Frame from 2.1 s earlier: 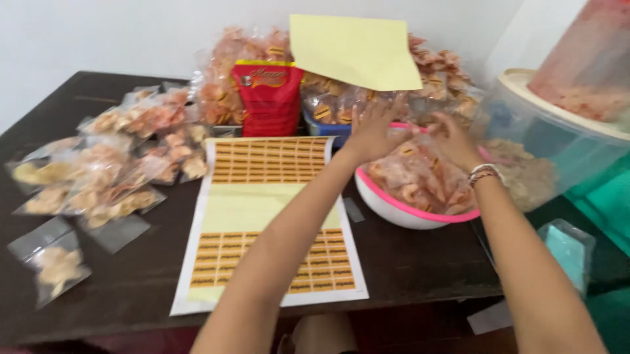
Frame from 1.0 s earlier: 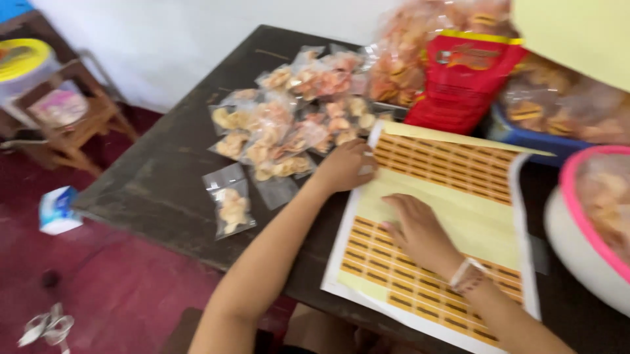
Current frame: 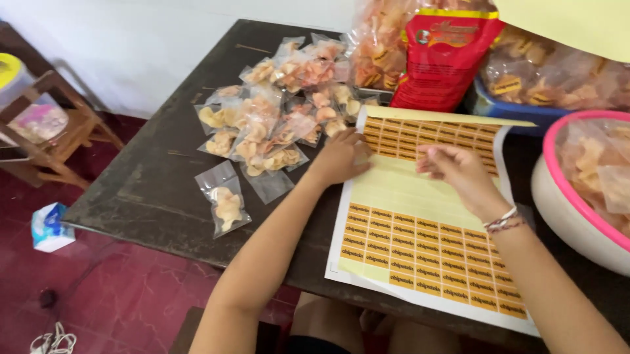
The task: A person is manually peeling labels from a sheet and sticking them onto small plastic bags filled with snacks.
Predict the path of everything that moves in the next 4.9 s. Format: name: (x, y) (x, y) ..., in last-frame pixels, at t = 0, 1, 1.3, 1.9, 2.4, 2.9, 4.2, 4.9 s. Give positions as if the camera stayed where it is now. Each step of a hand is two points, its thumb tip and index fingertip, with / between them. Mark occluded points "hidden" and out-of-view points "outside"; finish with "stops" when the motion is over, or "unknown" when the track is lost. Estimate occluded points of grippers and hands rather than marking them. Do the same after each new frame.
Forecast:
left hand: (369, 167)/(369, 154) (385, 170)/(383, 154) (386, 170)/(383, 155) (385, 171)/(384, 153) (384, 171)/(382, 154) (370, 164)/(375, 152) stops
right hand: (429, 152)/(419, 149) (361, 202)/(355, 194) (361, 202)/(354, 195) (360, 203)/(354, 195) (361, 202)/(354, 195) (365, 200)/(355, 191) (362, 207)/(353, 207) (363, 207)/(350, 204)

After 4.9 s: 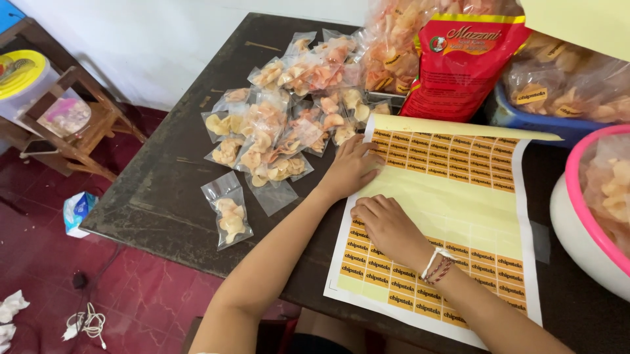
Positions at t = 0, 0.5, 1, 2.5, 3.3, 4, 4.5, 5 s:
orange chipstela label sticker: (357, 225) (357, 225) (357, 225) (357, 225) (365, 220) (375, 207) stops
left hand: (376, 172)/(381, 163) (376, 171)/(381, 162) (376, 171)/(382, 162) (376, 171)/(380, 161) (375, 169)/(381, 161) (372, 163)/(377, 155) (316, 141)/(310, 115) (303, 146)/(302, 118)
right hand: (367, 220)/(355, 216) (367, 218)/(353, 213) (368, 218)/(360, 218) (360, 219)/(357, 214) (365, 212)/(364, 216) (377, 195)/(372, 199) (380, 193)/(375, 194) (379, 193)/(375, 194)

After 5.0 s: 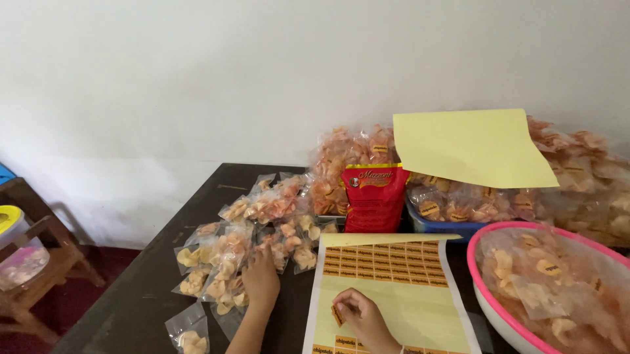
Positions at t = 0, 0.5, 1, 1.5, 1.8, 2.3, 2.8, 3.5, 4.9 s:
small clear bag of pinkish chips: (264, 254) (272, 244) (318, 274) (347, 289) (349, 290) (354, 290) (355, 296) (353, 302) (353, 295)
orange chipstela label sticker: (337, 315) (344, 307) (370, 275) (373, 268) (377, 268) (385, 266) (391, 259) (381, 262) (375, 270)
left hand: (268, 268)/(267, 244) (282, 253)/(282, 227) (317, 258)/(322, 250) (346, 267)/(354, 272) (345, 267)/(345, 285) (347, 272)/(355, 270) (350, 276)/(356, 267) (346, 278)/(352, 276) (351, 291)/(348, 270)
right hand: (337, 304)/(335, 306) (346, 296)/(348, 292) (379, 281)/(372, 275) (368, 281)/(365, 281) (370, 282)/(366, 283) (375, 281)/(377, 269) (368, 284)/(367, 273) (367, 281)/(368, 282) (371, 275)/(371, 267)

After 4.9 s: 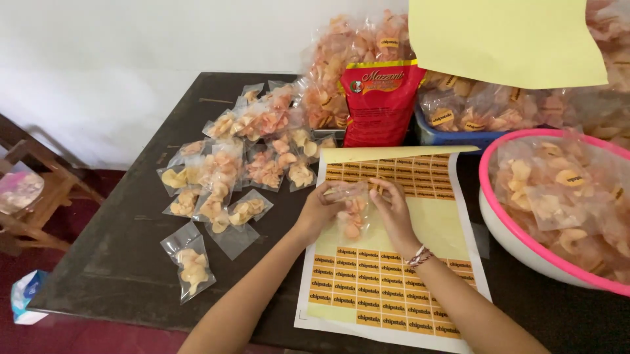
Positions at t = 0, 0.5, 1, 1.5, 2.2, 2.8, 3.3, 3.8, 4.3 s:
small clear bag of pinkish chips: (352, 211) (344, 198) (349, 207) (355, 201) (348, 197) (349, 199) (356, 206) stops
orange chipstela label sticker: (375, 184) (367, 188) (368, 192) (373, 190) (379, 190) (375, 193) (367, 204) stops
left hand: (350, 205)/(347, 184) (339, 191)/(335, 174) (348, 193)/(347, 175) (356, 204)/(353, 181) (347, 200)/(346, 185) (348, 202)/(348, 185) (353, 202)/(355, 188) stops
right hand: (371, 189)/(371, 180) (363, 198)/(363, 204) (356, 202)/(360, 208) (362, 198)/(365, 207) (378, 191)/(377, 182) (377, 194)/(375, 186) (360, 205)/(360, 197) stops

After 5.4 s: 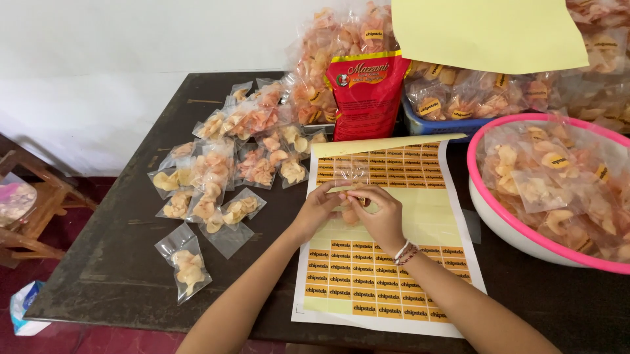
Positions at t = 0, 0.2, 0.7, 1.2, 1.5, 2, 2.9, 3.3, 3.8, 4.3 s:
orange chipstela label sticker: (357, 199) (356, 197) (351, 196) (349, 191) (350, 190) (356, 193) (347, 194) stops
right hand: (350, 198)/(349, 192) (350, 197)/(352, 188) (352, 199)/(350, 185) (358, 193)/(363, 178) (347, 197)/(371, 173) (348, 197)/(364, 178) (356, 189)/(356, 184) stops

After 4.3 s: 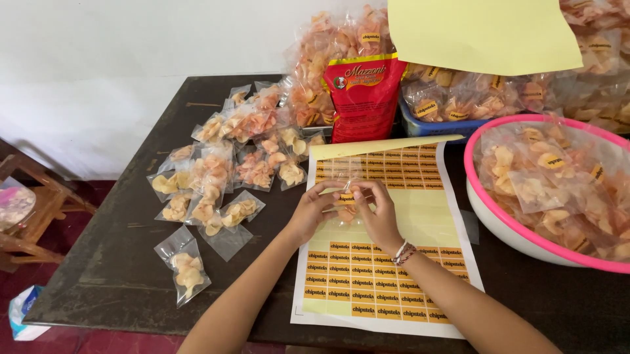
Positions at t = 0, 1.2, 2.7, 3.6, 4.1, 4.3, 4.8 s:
small clear bag of pinkish chips: (345, 198) (344, 196) (345, 195) (344, 196) (360, 179) (398, 168) (524, 129)
orange chipstela label sticker: (346, 198) (346, 198) (347, 196) (345, 193) (357, 185) (389, 166) (529, 131)
right hand: (355, 189)/(351, 185) (355, 190)/(352, 184) (356, 189)/(351, 184) (355, 191)/(351, 187) (368, 186)/(369, 180) (399, 172)/(405, 167) (503, 148)/(520, 151)

